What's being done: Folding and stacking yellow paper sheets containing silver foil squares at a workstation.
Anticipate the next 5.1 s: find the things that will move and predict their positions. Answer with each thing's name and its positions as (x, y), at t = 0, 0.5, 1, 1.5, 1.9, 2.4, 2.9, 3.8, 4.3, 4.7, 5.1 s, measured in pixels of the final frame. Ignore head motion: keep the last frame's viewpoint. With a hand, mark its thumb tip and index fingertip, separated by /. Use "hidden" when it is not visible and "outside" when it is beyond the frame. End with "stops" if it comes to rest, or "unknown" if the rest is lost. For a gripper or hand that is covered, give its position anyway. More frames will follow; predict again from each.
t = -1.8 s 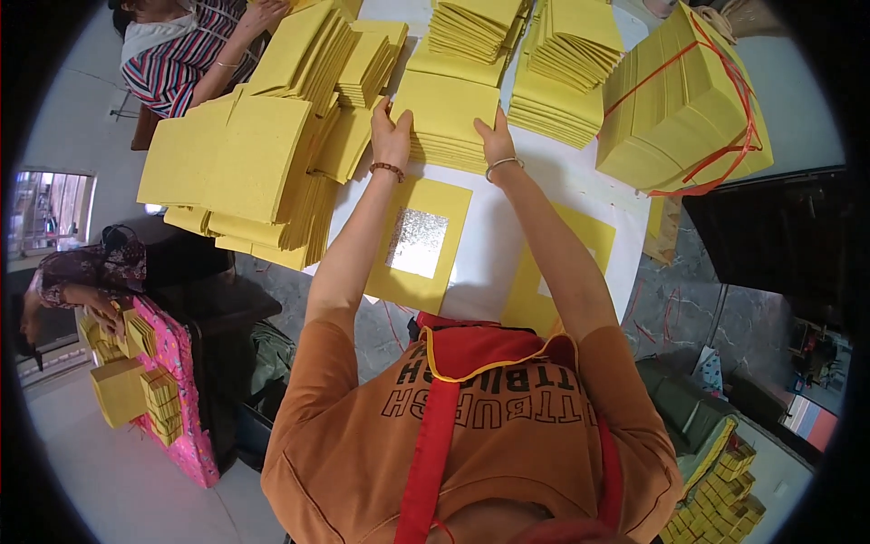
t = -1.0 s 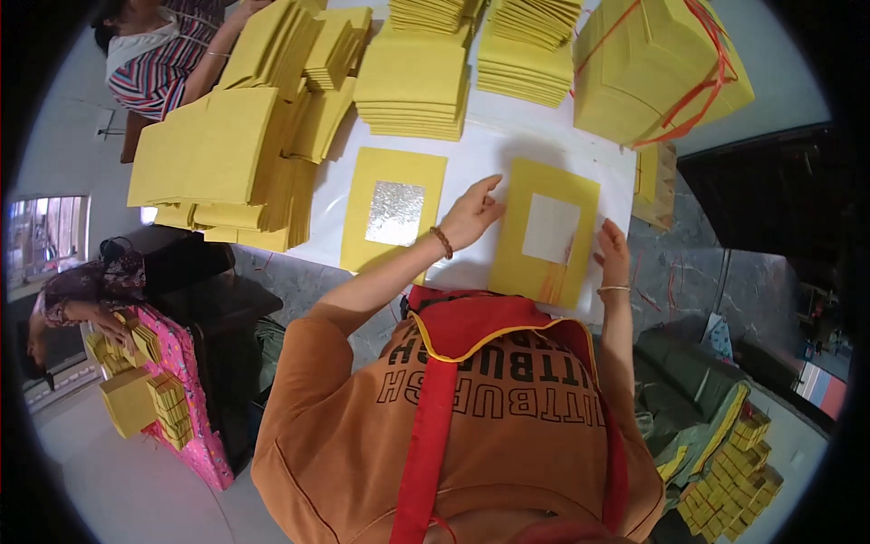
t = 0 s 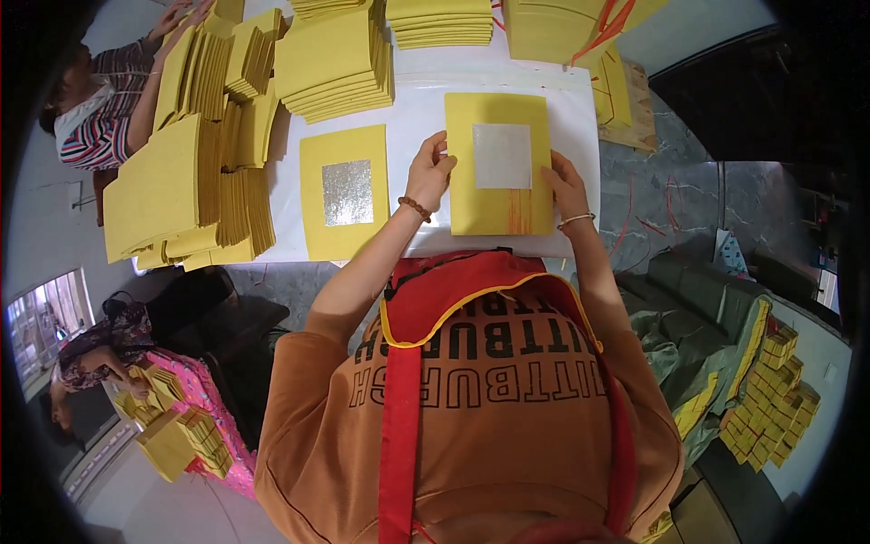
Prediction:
left hand: (454, 157)/(448, 133) (475, 211)/(483, 180) (479, 221)/(480, 210) (470, 198)/(468, 198) (465, 185)/(465, 187) (463, 191)/(466, 195) (461, 192)/(466, 196) (480, 236)/(498, 210) (482, 207)/(487, 197) (474, 200)/(476, 200) (474, 206)/(477, 206)
right hand: (542, 167)/(545, 151) (533, 189)/(525, 171) (551, 166)/(538, 158) (550, 164)/(542, 152) (542, 178)/(539, 158) (532, 194)/(533, 162) (533, 196)/(533, 164) (531, 190)/(529, 175) (539, 180)/(533, 170) stops

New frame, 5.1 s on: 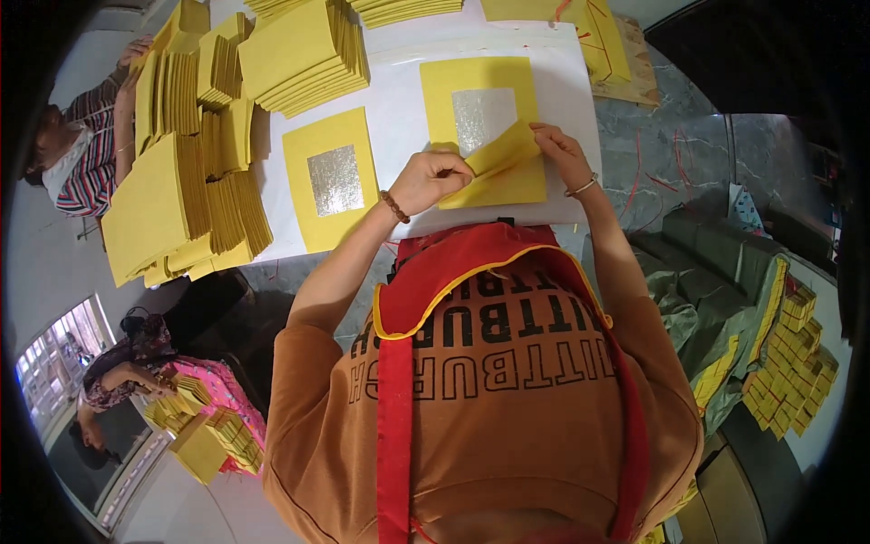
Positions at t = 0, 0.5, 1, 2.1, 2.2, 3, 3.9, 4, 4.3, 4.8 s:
small bunch of yellow foil sheets: (483, 128) (484, 126) (483, 126) (486, 163) (485, 163) (479, 136) (481, 134) (482, 131) (479, 131) (453, 129)
left hand: (465, 179)/(469, 179) (480, 211)/(500, 179) (479, 208)/(494, 178) (442, 188)/(456, 174) (444, 193)/(456, 179) (444, 140)/(436, 130) (486, 166)/(492, 128) (484, 168)/(492, 127) (485, 171)/(495, 134) (473, 136)/(482, 107)
right hand: (536, 139)/(527, 133) (535, 142)/(525, 137) (536, 138)/(527, 132) (532, 191)/(526, 178) (530, 195)/(525, 181) (520, 149)/(524, 130) (488, 207)/(487, 164) (487, 209)/(488, 164) (498, 195)/(502, 151) (577, 135)/(573, 116)

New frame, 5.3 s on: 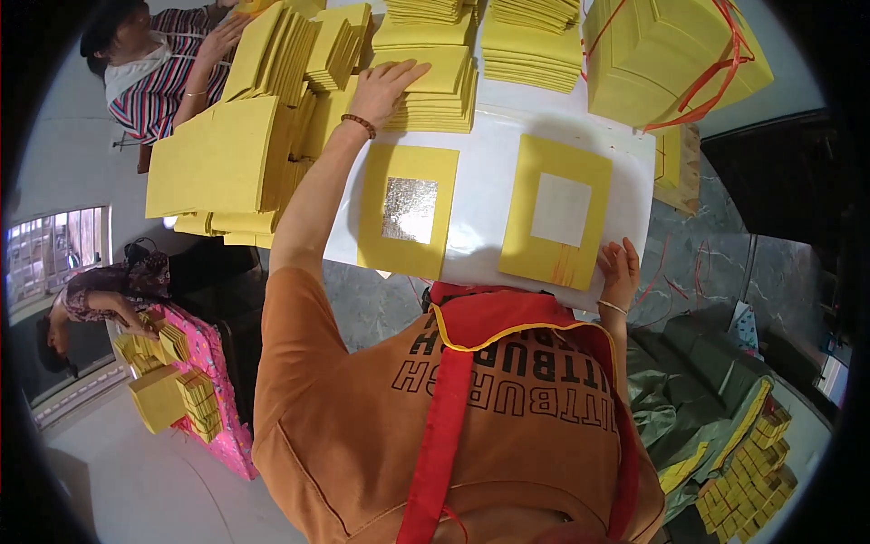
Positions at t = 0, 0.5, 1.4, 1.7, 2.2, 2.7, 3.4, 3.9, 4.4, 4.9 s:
left hand: (398, 90)/(427, 62) (411, 100)/(427, 68) (420, 105)/(442, 89) (414, 103)/(444, 97) (414, 102)/(438, 103) (423, 121)/(436, 103) (426, 120)/(449, 114) (416, 115)/(434, 77) (503, 183)/(491, 150) (514, 215)/(506, 182)
right hand: (623, 251)/(622, 239) (617, 280)/(626, 269) (614, 275)/(620, 266) (614, 275)/(620, 266) (612, 275)/(619, 266) (612, 275)/(618, 267) (612, 275)/(619, 266) (617, 269)/(623, 260) (594, 240)/(602, 221) (583, 240)/(600, 214)

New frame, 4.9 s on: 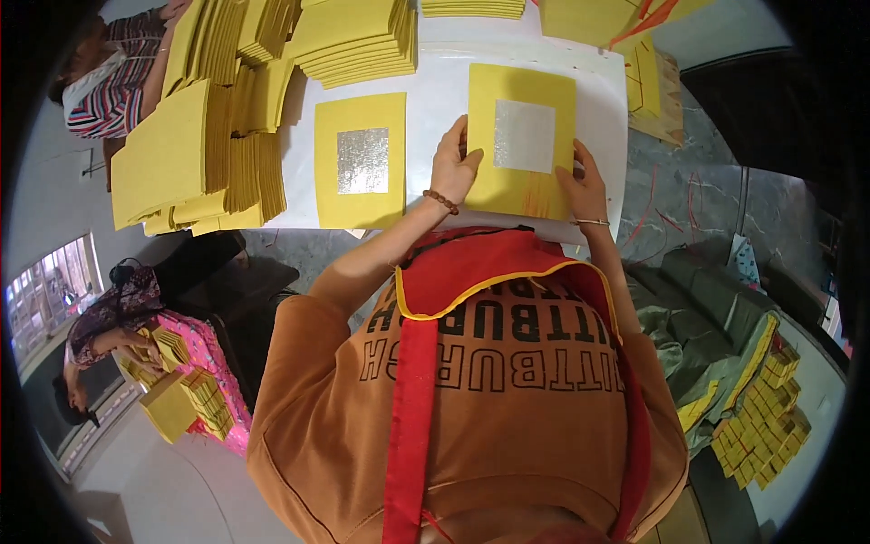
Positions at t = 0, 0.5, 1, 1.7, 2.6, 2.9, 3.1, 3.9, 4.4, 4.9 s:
small bunch of yellow foil sheets: hidden hidden (523, 138) (521, 137) (522, 138) (522, 137) (521, 137) (521, 137) (521, 138) (518, 159)
left hand: (478, 151)/(465, 118) (493, 213)/(509, 186) (499, 183)/(496, 179) (492, 171)/(492, 172) (490, 170)/(492, 174) (497, 188)/(522, 177) (496, 203)/(522, 192) (495, 199)/(511, 185) (469, 172)/(498, 148) (472, 179)/(484, 168)
right hand: (558, 169)/(574, 142) (557, 176)/(555, 163) (577, 169)/(554, 171) (569, 175)/(561, 161) (557, 192)/(558, 165) (556, 186)/(553, 171) (557, 182)/(554, 172) (561, 183)/(557, 172) (558, 187)/(556, 169) (553, 203)/(547, 187)

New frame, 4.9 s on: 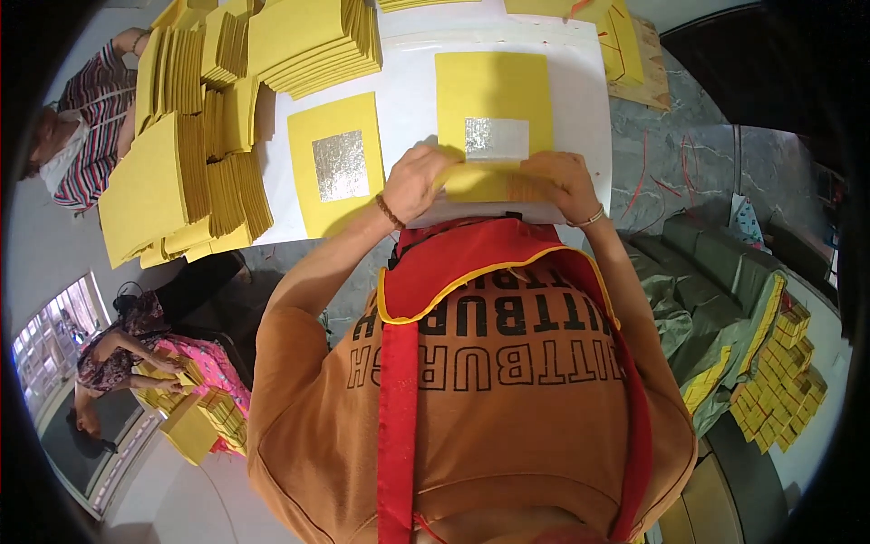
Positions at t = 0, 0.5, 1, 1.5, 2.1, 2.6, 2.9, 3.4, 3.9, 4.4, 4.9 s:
stack of yellow sheets with silver foil squares: (493, 116) (493, 116) (493, 116) (493, 116) (493, 116) (493, 116) (513, 131) (529, 143) stops
small bunch of yellow foil sheets: (495, 144) (496, 120) (495, 119) (495, 117) (495, 118) (441, 116) (466, 128) (442, 23) (437, 39) stops
left hand: (450, 172)/(461, 158) (457, 122)/(445, 131) (456, 110)/(440, 97) (503, 146)/(507, 106) (483, 151)/(498, 120) (423, 122)/(427, 113) (449, 133)/(452, 124) (433, 50)/(437, 29) (447, 65)/(443, 37) (449, 57)/(447, 35) (486, 148)/(474, 116)
right hand: (537, 184)/(528, 168) (532, 135)/(544, 112) (534, 130)/(544, 116) (509, 141)/(523, 108) (532, 143)/(545, 113) (536, 144)/(549, 128) (541, 150)/(557, 122) (560, 162)/(577, 131) stops

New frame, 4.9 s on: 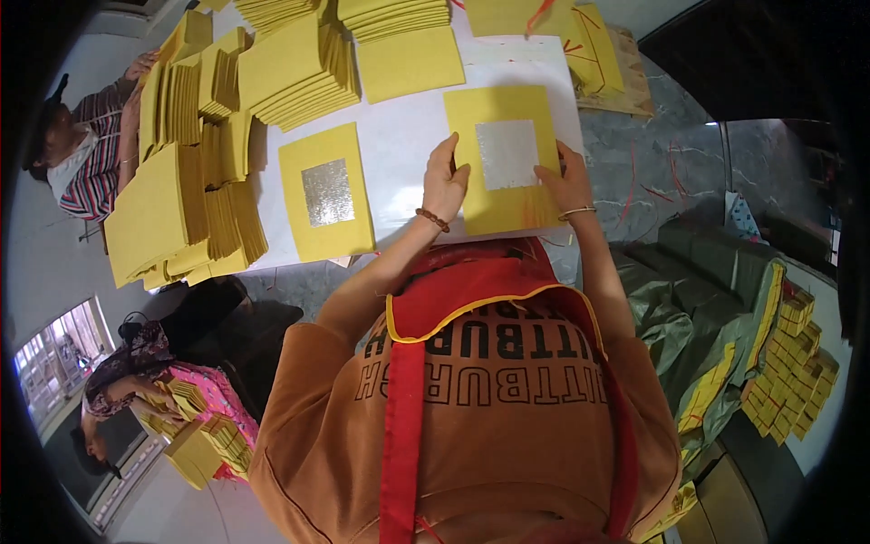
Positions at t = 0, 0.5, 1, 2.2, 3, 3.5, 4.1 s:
left hand: (463, 169)/(450, 139) (472, 168)/(470, 138) (505, 223)/(509, 208) (506, 225)/(524, 204) (470, 189)/(489, 169) (475, 188)/(473, 185) (474, 156)/(472, 160)
right hand: (537, 171)/(550, 143) (553, 166)/(560, 146) (560, 174)/(550, 173) (563, 177)/(550, 168) (559, 189)/(554, 176) (556, 201)/(552, 190) (551, 160)/(565, 143)

